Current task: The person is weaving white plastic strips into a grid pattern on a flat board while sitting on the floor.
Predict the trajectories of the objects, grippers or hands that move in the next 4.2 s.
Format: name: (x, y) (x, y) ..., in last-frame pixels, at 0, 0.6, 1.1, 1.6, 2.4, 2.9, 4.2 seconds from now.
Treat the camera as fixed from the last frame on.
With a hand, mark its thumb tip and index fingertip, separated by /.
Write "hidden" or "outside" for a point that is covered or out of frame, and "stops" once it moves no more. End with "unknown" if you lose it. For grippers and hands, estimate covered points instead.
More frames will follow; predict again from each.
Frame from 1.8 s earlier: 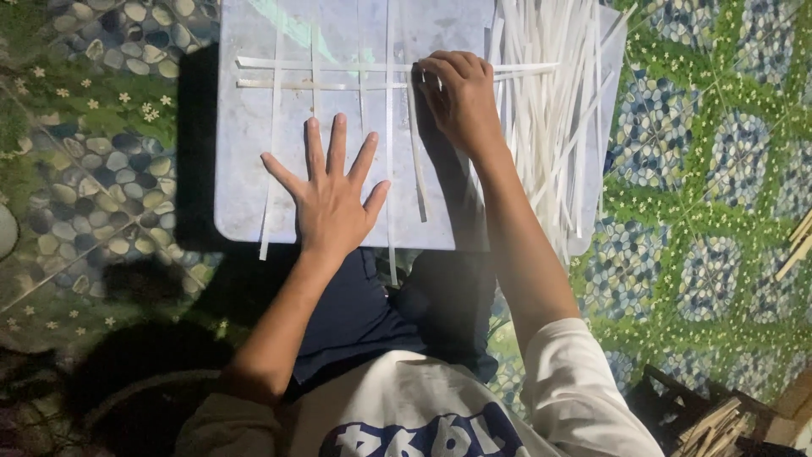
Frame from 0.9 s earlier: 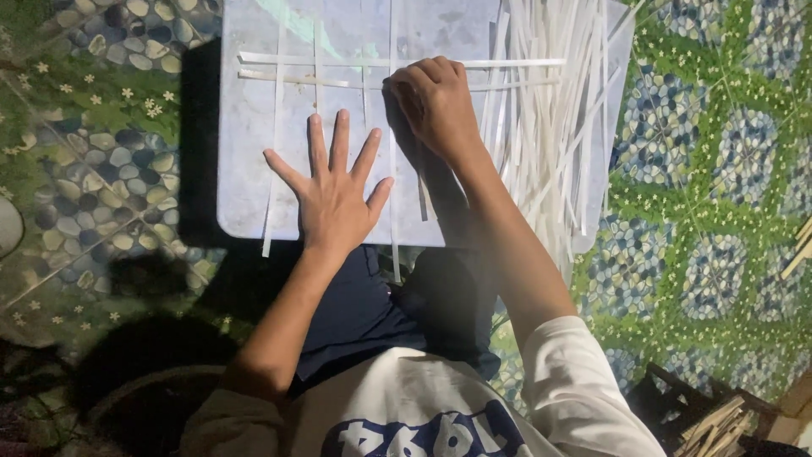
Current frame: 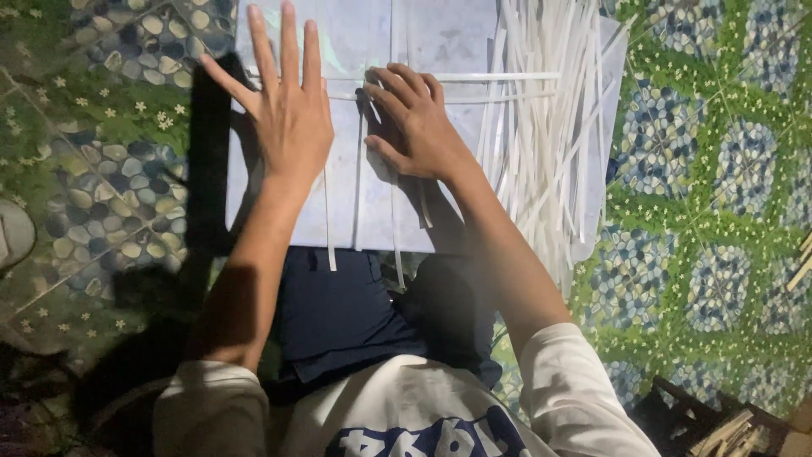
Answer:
left hand: (317, 74)/(317, 20) (324, 90)/(317, 42) (323, 86)/(314, 39) (267, 65)/(256, 8) (273, 81)/(281, 35) (273, 80)/(283, 34) (273, 77)/(284, 29)
right hand: (369, 141)/(366, 85) (366, 152)/(361, 74) (338, 162)/(340, 76) (329, 162)/(322, 82) (325, 161)/(329, 72) (354, 154)/(348, 71) (385, 144)/(387, 73)

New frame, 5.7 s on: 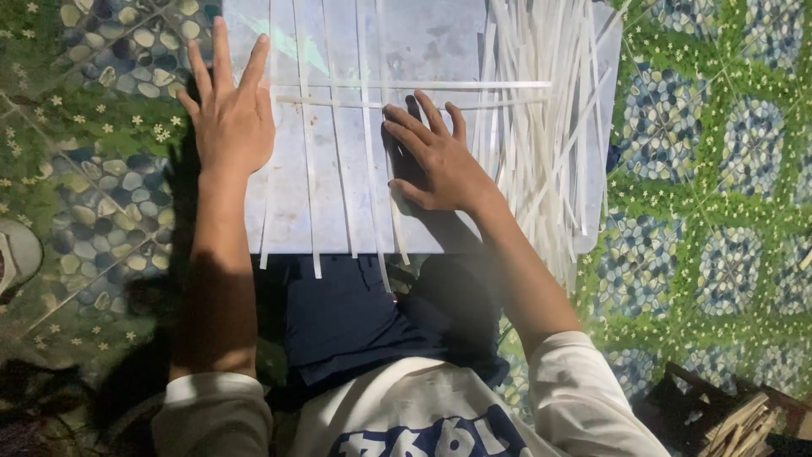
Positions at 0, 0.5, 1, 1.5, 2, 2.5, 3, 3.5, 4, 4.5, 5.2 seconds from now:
white plastic strip: hidden hidden hidden hidden (563, 144) (562, 154) (773, 217) (608, 179) (470, 147) (457, 149) (455, 149)
left hand: (261, 87)/(268, 39) (258, 86)/(267, 39) (257, 88)/(262, 39) (262, 80)/(269, 36) (266, 82)/(271, 40) (265, 88)/(271, 42) (262, 89)/(267, 45) (253, 77)/(235, 18) (304, 145)/(315, 94) (346, 145)/(340, 101) (338, 147)/(330, 104)
right hand: (399, 185)/(387, 122) (392, 187)/(389, 122) (504, 209)/(537, 164) (550, 203)/(568, 187) (538, 176)/(549, 162) (581, 211)/(585, 204) (799, 335)/(811, 331) (777, 303)/(781, 309) (440, 152)/(435, 143) (418, 142)/(408, 132) (408, 143)/(399, 130)

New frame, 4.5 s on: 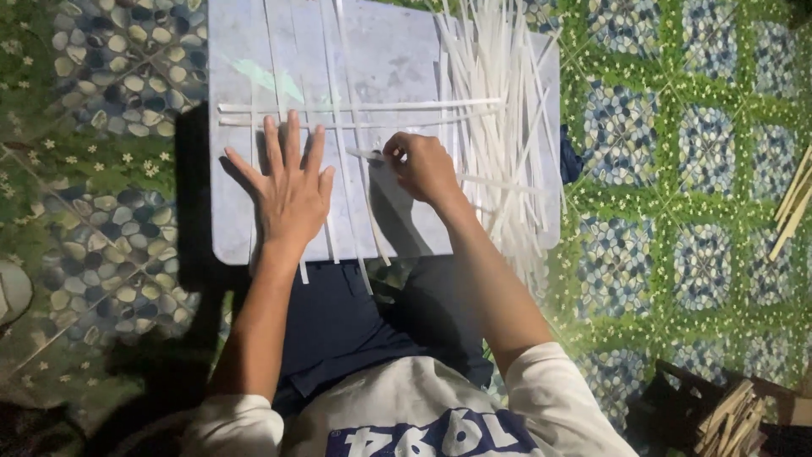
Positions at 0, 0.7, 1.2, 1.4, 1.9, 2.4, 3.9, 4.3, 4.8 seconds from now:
white plastic strip: (431, 165) (429, 165) (420, 158) (418, 159) (429, 156) (427, 158) (414, 160) stops
left hand: (330, 166)/(323, 129) (324, 169)/(315, 133) (333, 172)/(312, 133) (332, 170)/(313, 134) (350, 182)/(312, 133) (351, 184)/(311, 134) (332, 172)/(309, 134) (332, 174)/(308, 135) (326, 176)/(308, 134)
right hand: (396, 161)/(387, 153) (387, 162)/(378, 152) (383, 157)/(371, 151) (381, 156)/(369, 152) (381, 169)/(373, 150) (389, 160)/(380, 151) (389, 161)/(384, 153) (393, 162)/(387, 155) (392, 167)/(386, 157)

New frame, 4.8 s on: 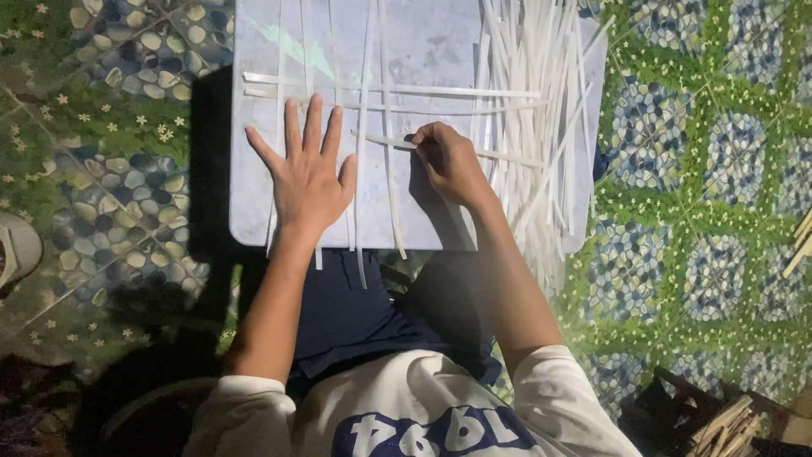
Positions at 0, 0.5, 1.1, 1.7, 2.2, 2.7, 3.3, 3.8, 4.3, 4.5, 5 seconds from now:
white plastic strip: (448, 150) (445, 149) (440, 148) (437, 156) (436, 161) (436, 160) (433, 153) (433, 146) (428, 152) (427, 152) (420, 157)
left hand: (352, 158)/(336, 112) (368, 170)/(337, 112) (369, 165)/(336, 113) (340, 152)/(335, 110) (343, 152)/(333, 109) (344, 153)/(334, 109) (344, 155)/(334, 110) (351, 155)/(321, 107) (306, 158)/(265, 113) (278, 223)/(273, 193) (333, 265)/(277, 220)
right hand: (422, 153)/(417, 143) (420, 154)/(414, 142) (415, 153)/(408, 142) (410, 158)/(405, 150) (372, 191)/(363, 169) (405, 157)/(398, 145) (409, 154)/(400, 147) (404, 159)/(400, 144) (400, 157)/(397, 143) (408, 156)/(403, 141) (410, 162)/(402, 147)

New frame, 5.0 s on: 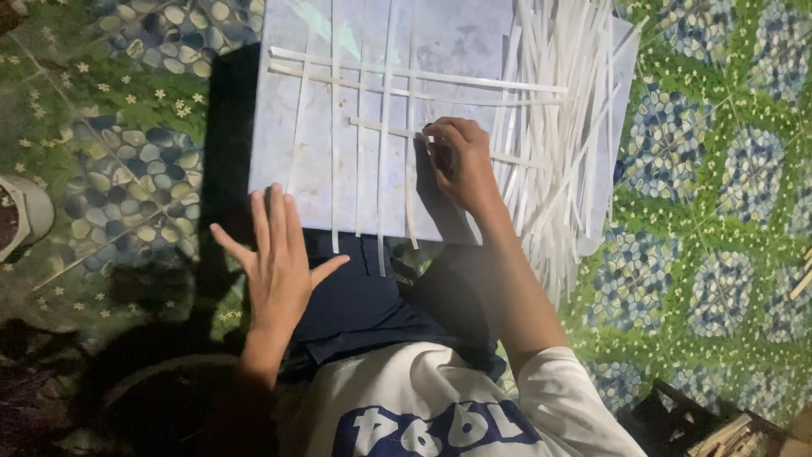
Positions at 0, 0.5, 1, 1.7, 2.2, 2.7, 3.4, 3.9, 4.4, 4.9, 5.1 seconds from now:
white plastic strip: (444, 143) (443, 141) (441, 139) (449, 137) (441, 140) (434, 140) (434, 140) (427, 141) stops
white plastic strip: (335, 96) (335, 96) (335, 96) (335, 96) (335, 96) (335, 96) (322, 108) stops
left hand: (346, 247)/(295, 196) (344, 241)/(307, 201) (337, 234)/(302, 204) (278, 167)/(270, 127) (299, 97)/(303, 55) stops
right hand: (432, 148)/(426, 132) (439, 144)/(425, 134) (439, 140)/(423, 133) (438, 137)/(426, 127) (426, 146)/(422, 134) (367, 188)/(364, 159) (324, 213)/(324, 185) (297, 188)/(332, 135) (301, 182)/(333, 125) (321, 167)/(336, 126) (319, 167)/(342, 132)

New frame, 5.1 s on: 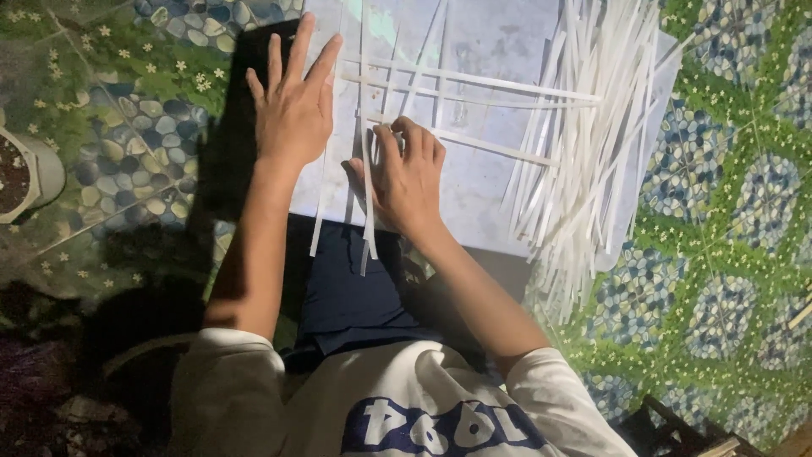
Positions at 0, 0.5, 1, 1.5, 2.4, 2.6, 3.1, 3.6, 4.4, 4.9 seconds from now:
right hand: (349, 158)/(376, 124) (366, 167)/(381, 122) (383, 174)/(377, 135) (364, 166)/(360, 132) (488, 159)/(488, 141) (478, 154)/(472, 142) (465, 143)/(466, 129) (388, 175)/(385, 155) (393, 183)/(384, 166) (365, 184)/(348, 159)

